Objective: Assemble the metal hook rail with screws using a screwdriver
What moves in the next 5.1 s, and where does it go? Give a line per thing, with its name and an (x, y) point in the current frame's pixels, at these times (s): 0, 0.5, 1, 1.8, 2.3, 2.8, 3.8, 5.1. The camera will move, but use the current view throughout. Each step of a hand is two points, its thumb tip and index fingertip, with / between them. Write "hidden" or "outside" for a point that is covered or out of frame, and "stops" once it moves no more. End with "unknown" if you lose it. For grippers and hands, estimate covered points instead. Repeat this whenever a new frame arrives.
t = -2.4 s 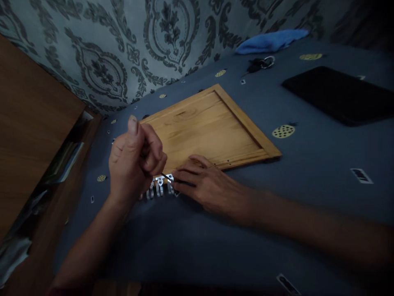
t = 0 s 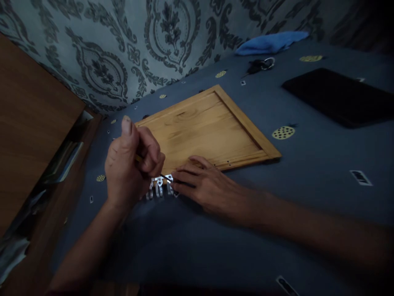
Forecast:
left hand: (130, 90)/(155, 165) (141, 115)/(145, 176) (156, 109)/(156, 135) (140, 115)/(155, 162) (114, 94)/(141, 144) (137, 102)/(153, 149) (145, 107)/(159, 159) (129, 99)/(153, 149)

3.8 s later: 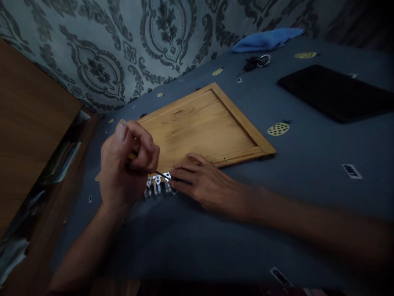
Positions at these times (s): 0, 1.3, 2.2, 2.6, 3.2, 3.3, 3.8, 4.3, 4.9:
left hand: (138, 104)/(154, 156) (123, 97)/(148, 146) (158, 113)/(159, 144) (162, 117)/(158, 145) (153, 112)/(156, 156) (152, 115)/(155, 158) (144, 123)/(134, 170) (120, 91)/(144, 134) (130, 93)/(147, 159)

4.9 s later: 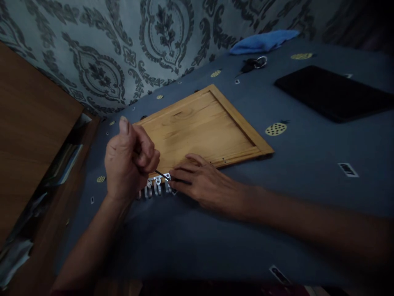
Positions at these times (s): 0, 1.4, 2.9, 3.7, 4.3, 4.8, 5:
yellow and black screwdriver: (143, 162) (141, 160) (146, 167) (146, 165) (148, 163) (147, 162) (136, 157)
left hand: (130, 98)/(147, 160) (125, 99)/(143, 145) (154, 116)/(155, 143) (153, 120)/(154, 141) (138, 105)/(155, 158) (138, 120)/(152, 157) (114, 96)/(135, 137)

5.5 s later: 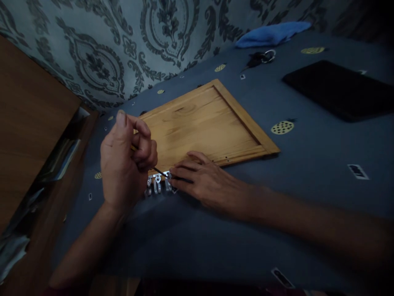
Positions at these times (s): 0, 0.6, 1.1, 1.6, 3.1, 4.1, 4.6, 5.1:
left hand: (125, 89)/(147, 136) (140, 101)/(150, 139) (141, 102)/(147, 142) (145, 107)/(151, 145) (143, 119)/(153, 165) (145, 105)/(152, 150) (152, 113)/(156, 151) (151, 111)/(156, 133)

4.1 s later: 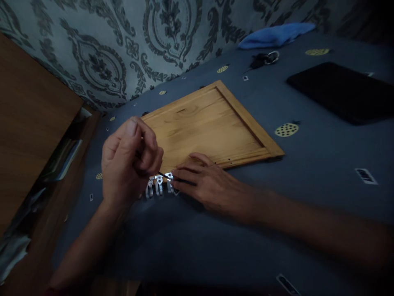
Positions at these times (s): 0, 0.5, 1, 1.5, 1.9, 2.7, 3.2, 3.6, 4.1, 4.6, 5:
yellow and black screwdriver: (147, 164) (149, 164) (150, 162) (151, 164) (149, 163) (151, 166) (148, 165) (137, 161) (147, 164) (153, 167) (153, 168)
left hand: (150, 108)/(156, 152) (156, 115)/(160, 154) (156, 114)/(160, 136) (127, 97)/(162, 162) (144, 120)/(141, 176) (156, 112)/(162, 145) (145, 123)/(160, 165) (116, 97)/(139, 141) (151, 111)/(156, 144) (165, 125)/(167, 144) (162, 131)/(162, 137)

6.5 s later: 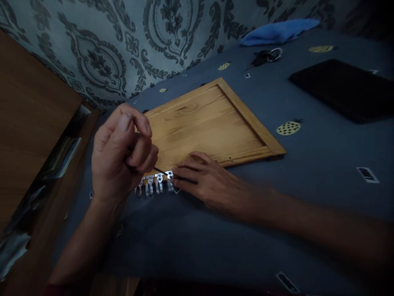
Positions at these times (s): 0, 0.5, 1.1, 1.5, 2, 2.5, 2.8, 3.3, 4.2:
yellow and black screwdriver: (143, 161) (153, 164) (156, 166) (156, 165) (150, 164) (156, 165) (157, 165) (159, 166) (151, 165)
left hand: (145, 107)/(150, 140) (162, 123)/(166, 152) (163, 110)/(164, 145) (162, 108)/(164, 143) (147, 108)/(155, 141) (167, 112)/(163, 138) (170, 127)/(169, 141) (166, 141)/(173, 146) (156, 133)/(165, 140)

